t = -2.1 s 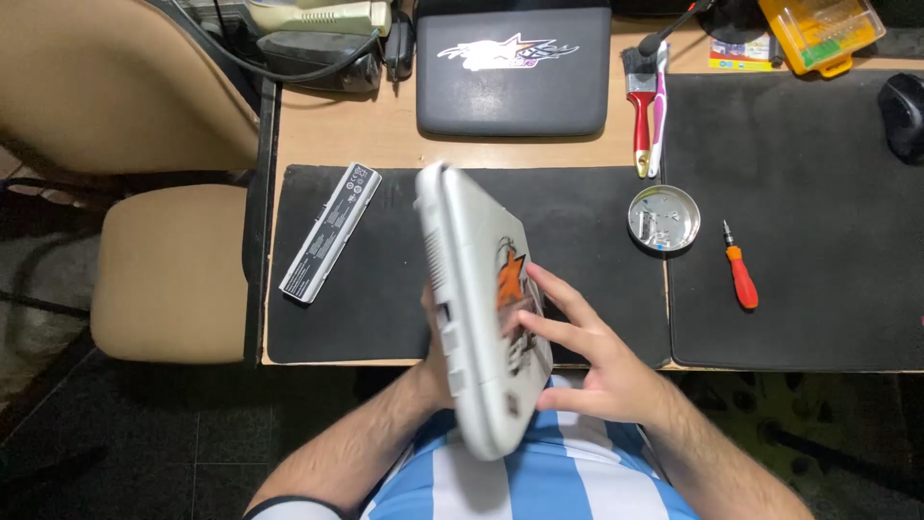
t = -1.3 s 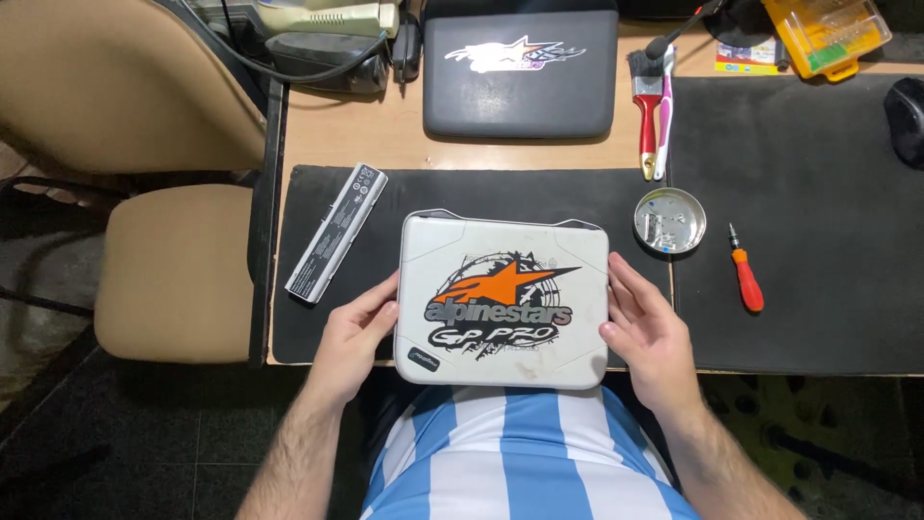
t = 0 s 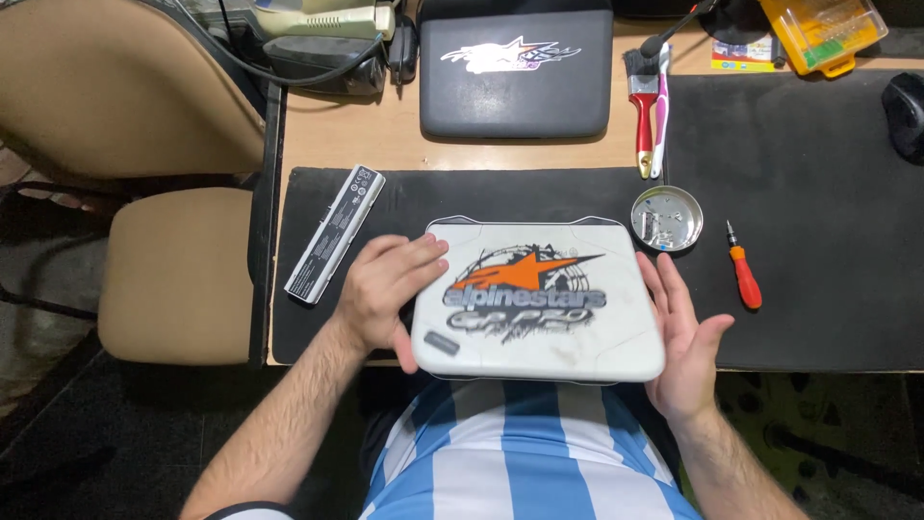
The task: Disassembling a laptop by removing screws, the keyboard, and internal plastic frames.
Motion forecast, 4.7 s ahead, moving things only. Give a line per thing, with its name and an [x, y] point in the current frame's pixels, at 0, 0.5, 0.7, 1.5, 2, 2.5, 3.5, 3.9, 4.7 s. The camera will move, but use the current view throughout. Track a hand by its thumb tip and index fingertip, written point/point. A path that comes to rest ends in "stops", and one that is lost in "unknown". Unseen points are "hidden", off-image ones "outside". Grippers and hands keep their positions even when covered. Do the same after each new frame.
white netbook laptop: [534, 300] [532, 224] [531, 223] [524, 216] stops
black laptop keyboard: hidden [525, 282] [525, 282] [525, 282] [525, 282] [523, 274] [516, 312] stops
red and orange screwdriver: [745, 270] [745, 270] [745, 270] [745, 270] [745, 270] [745, 270] [745, 270] [745, 270] [650, 248]
left hand: [410, 381]/[450, 268] [413, 147]/[427, 177] [413, 143]/[426, 155] [455, 226]/[416, 173] [489, 287]/[466, 220] [492, 309]/[469, 240] [472, 354]/[465, 330] [491, 363]/[492, 283] [491, 354]/[497, 281]
right hand: [735, 321]/[660, 255] [691, 330]/[646, 259] [679, 331]/[643, 259] [657, 311]/[639, 258] [578, 311]/[605, 241] [585, 312]/[587, 232] [579, 354]/[583, 341] [713, 274]/[740, 249] [648, 244]/[642, 236]

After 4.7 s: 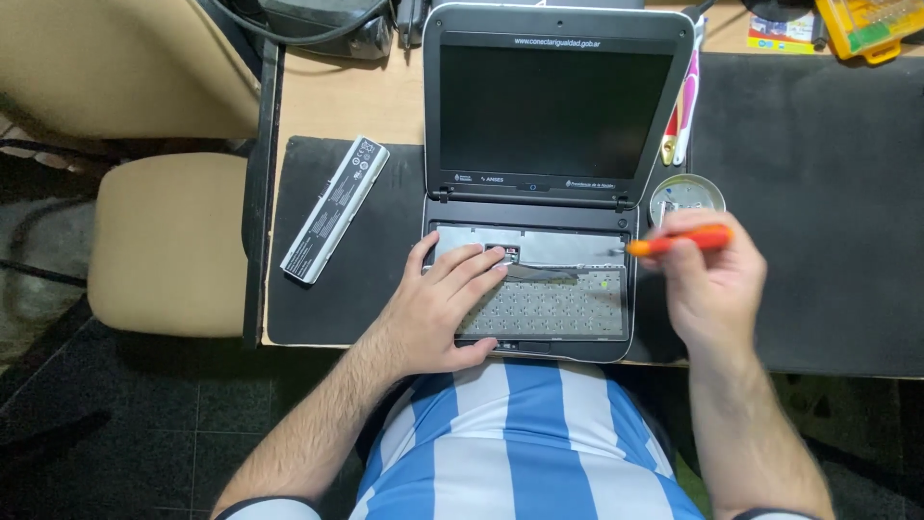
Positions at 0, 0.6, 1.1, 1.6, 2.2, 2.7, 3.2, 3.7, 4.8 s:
red and orange screwdriver: [676, 243] [524, 204] [515, 205] [509, 203] [511, 203] [524, 197] [537, 208] [542, 198] [647, 293]
left hand: [496, 344]/[506, 268] [499, 342]/[504, 281] [499, 341]/[503, 281] [500, 341]/[503, 282] [500, 341]/[503, 282] [499, 342]/[503, 283] [499, 341]/[502, 284] [500, 341]/[505, 285] [424, 257]/[416, 235]
right hand: [674, 238]/[667, 229] [508, 220]/[513, 178] [499, 221]/[504, 188] [494, 215]/[496, 182] [494, 212]/[498, 181] [509, 205]/[513, 171] [521, 219]/[529, 187] [523, 210]/[532, 177] [650, 296]/[660, 267]

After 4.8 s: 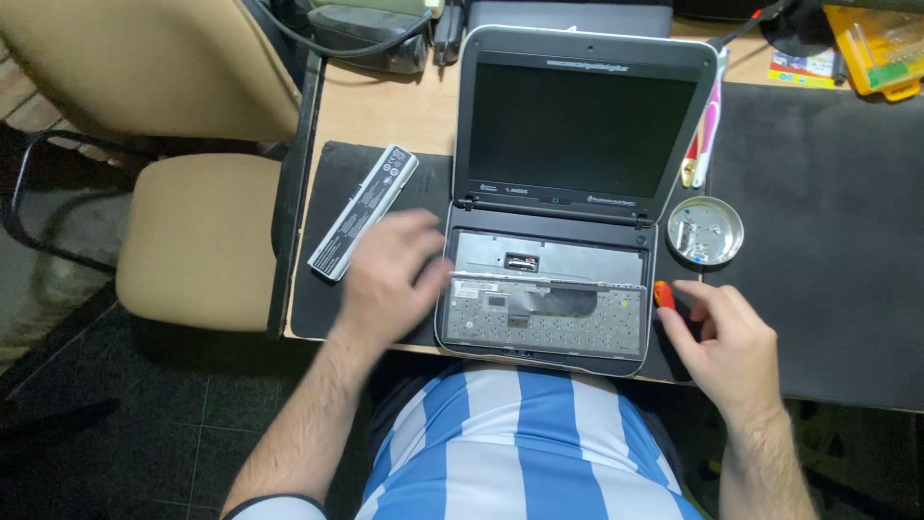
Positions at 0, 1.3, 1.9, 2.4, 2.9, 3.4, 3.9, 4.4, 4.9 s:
black laptop keyboard: [544, 316] [544, 316] [544, 316] [551, 322] [590, 290] [576, 290] [474, 274] [375, 249] [379, 246]
white laptop battery with black label: [362, 211] [387, 101] [390, 91] stops
left hand: [449, 260]/[442, 239] [447, 168]/[403, 114] [473, 205]/[458, 177] [527, 365]/[536, 280] [557, 344]/[537, 263] [544, 316]/[537, 302] [435, 278]/[453, 283] [348, 254]/[343, 224] [493, 302]/[486, 273]
right hand: [666, 313]/[677, 285] [670, 301]/[674, 293] [680, 301]/[683, 295] [652, 305]/[644, 300] [604, 368]/[614, 312] [574, 327]/[590, 272] [577, 330]/[579, 273] [576, 326]/[571, 304] [575, 326]/[571, 313]

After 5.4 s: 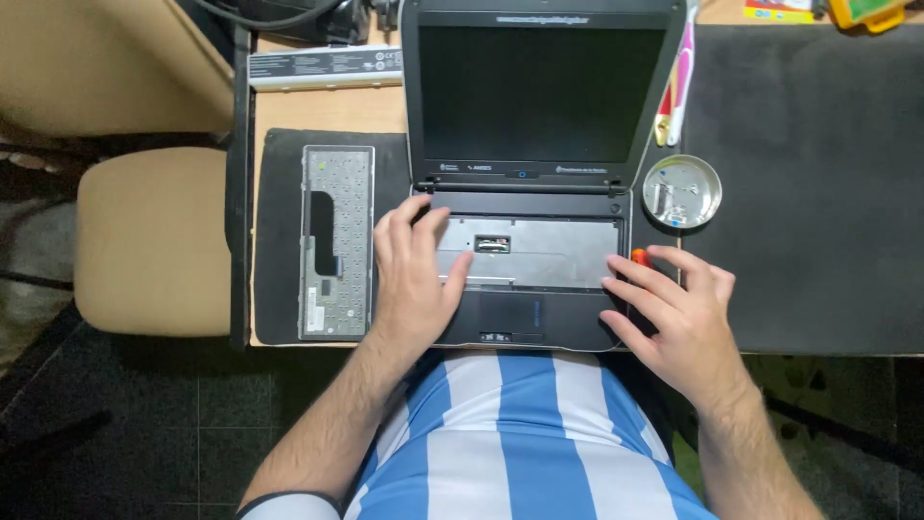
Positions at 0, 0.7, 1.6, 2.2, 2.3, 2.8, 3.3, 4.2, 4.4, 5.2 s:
silver metal cover plate: [523, 253] [523, 253] [524, 254] [507, 257] [506, 261] [497, 297] [458, 308] [298, 248] [309, 251] [306, 246]
left hand: [464, 253]/[448, 213] [474, 239]/[428, 176] [480, 240]/[445, 167] [443, 245]/[441, 222] [444, 247]/[446, 232] [453, 336]/[447, 288] [434, 327]/[449, 318] [292, 286]/[301, 269] [299, 280]/[306, 263] [379, 305]/[316, 242]
right hand: [605, 304]/[607, 283] [613, 297]/[617, 271] [599, 309]/[595, 282] [587, 281]/[591, 231] [585, 278]/[595, 221] [615, 253]/[613, 268] [572, 245]/[581, 215] [521, 296]/[508, 296] stops

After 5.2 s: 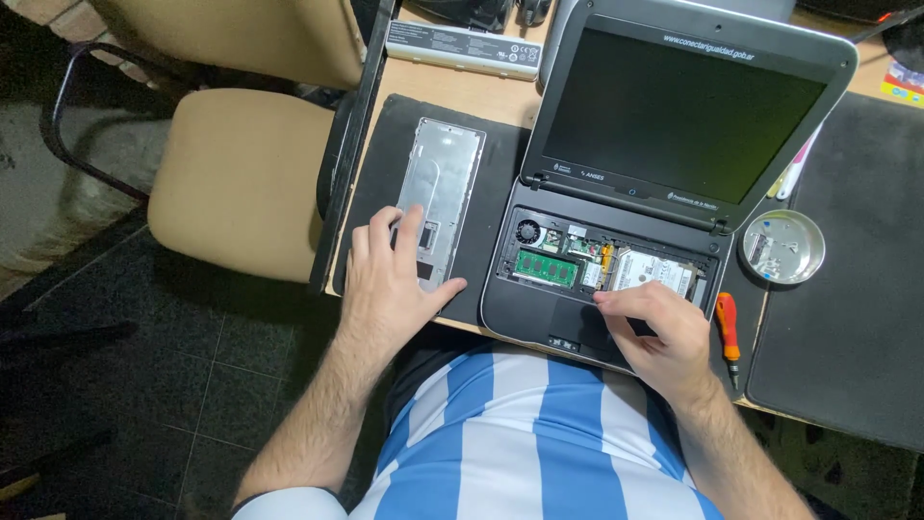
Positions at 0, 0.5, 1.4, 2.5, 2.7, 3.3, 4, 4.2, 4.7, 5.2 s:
white netbook laptop: [630, 196] [630, 196] [630, 196] [630, 196] [630, 196] [630, 198] [607, 236] [592, 248] [581, 329] [582, 327]
black laptop keyboard: hidden [399, 180] [406, 204] [400, 186] [395, 200] stops
red and orange screwdriver: [729, 334] [729, 334] [729, 334] [729, 334] [739, 332] [770, 326] [778, 315] [781, 317] [764, 335] [794, 178]
silver metal cover plate: [433, 209] [404, 171] hidden hidden hidden hidden hidden hidden hidden hidden
left hand: [458, 283]/[419, 209] [383, 254]/[383, 218] [424, 248]/[369, 193] [434, 218]/[392, 171] [492, 256]/[468, 205] [540, 164]/[542, 124] [519, 168]/[529, 148] [508, 182]/[518, 164] [501, 251]/[505, 200] [549, 179]/[541, 155]
right hand: [605, 304]/[595, 303] [604, 309]/[597, 306] [604, 307]/[597, 303] [622, 307]/[615, 309] [706, 305]/[714, 295] [771, 305]/[751, 305] [794, 289]/[759, 294] [796, 290]/[763, 294] [760, 314]/[732, 324] [770, 179]/[833, 143]

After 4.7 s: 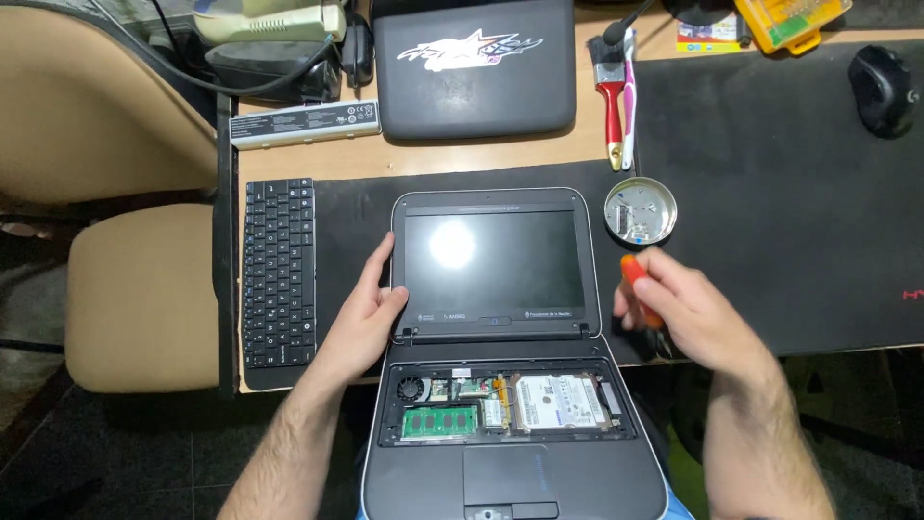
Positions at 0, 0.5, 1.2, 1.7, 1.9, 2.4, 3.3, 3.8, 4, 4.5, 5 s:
red and orange screwdriver: [642, 296] [607, 154] [602, 165] [601, 167] [598, 168] [606, 169] [602, 165] [597, 165] [604, 165] [597, 157] [602, 155]
left hand: [396, 295]/[388, 245] [413, 216]/[403, 196] [415, 214]/[407, 195] [413, 215]/[406, 195] [413, 218]/[406, 194] [409, 233]/[402, 207] stops
right hand: [632, 279]/[619, 294] [595, 159]/[628, 115] [590, 168]/[623, 135] [590, 172]/[618, 140] [585, 172]/[608, 147] [613, 142]/[619, 128] [606, 143]/[609, 133] [624, 136]/[602, 138] [601, 153]/[606, 130] [609, 141]/[592, 124] [622, 136]/[596, 118]

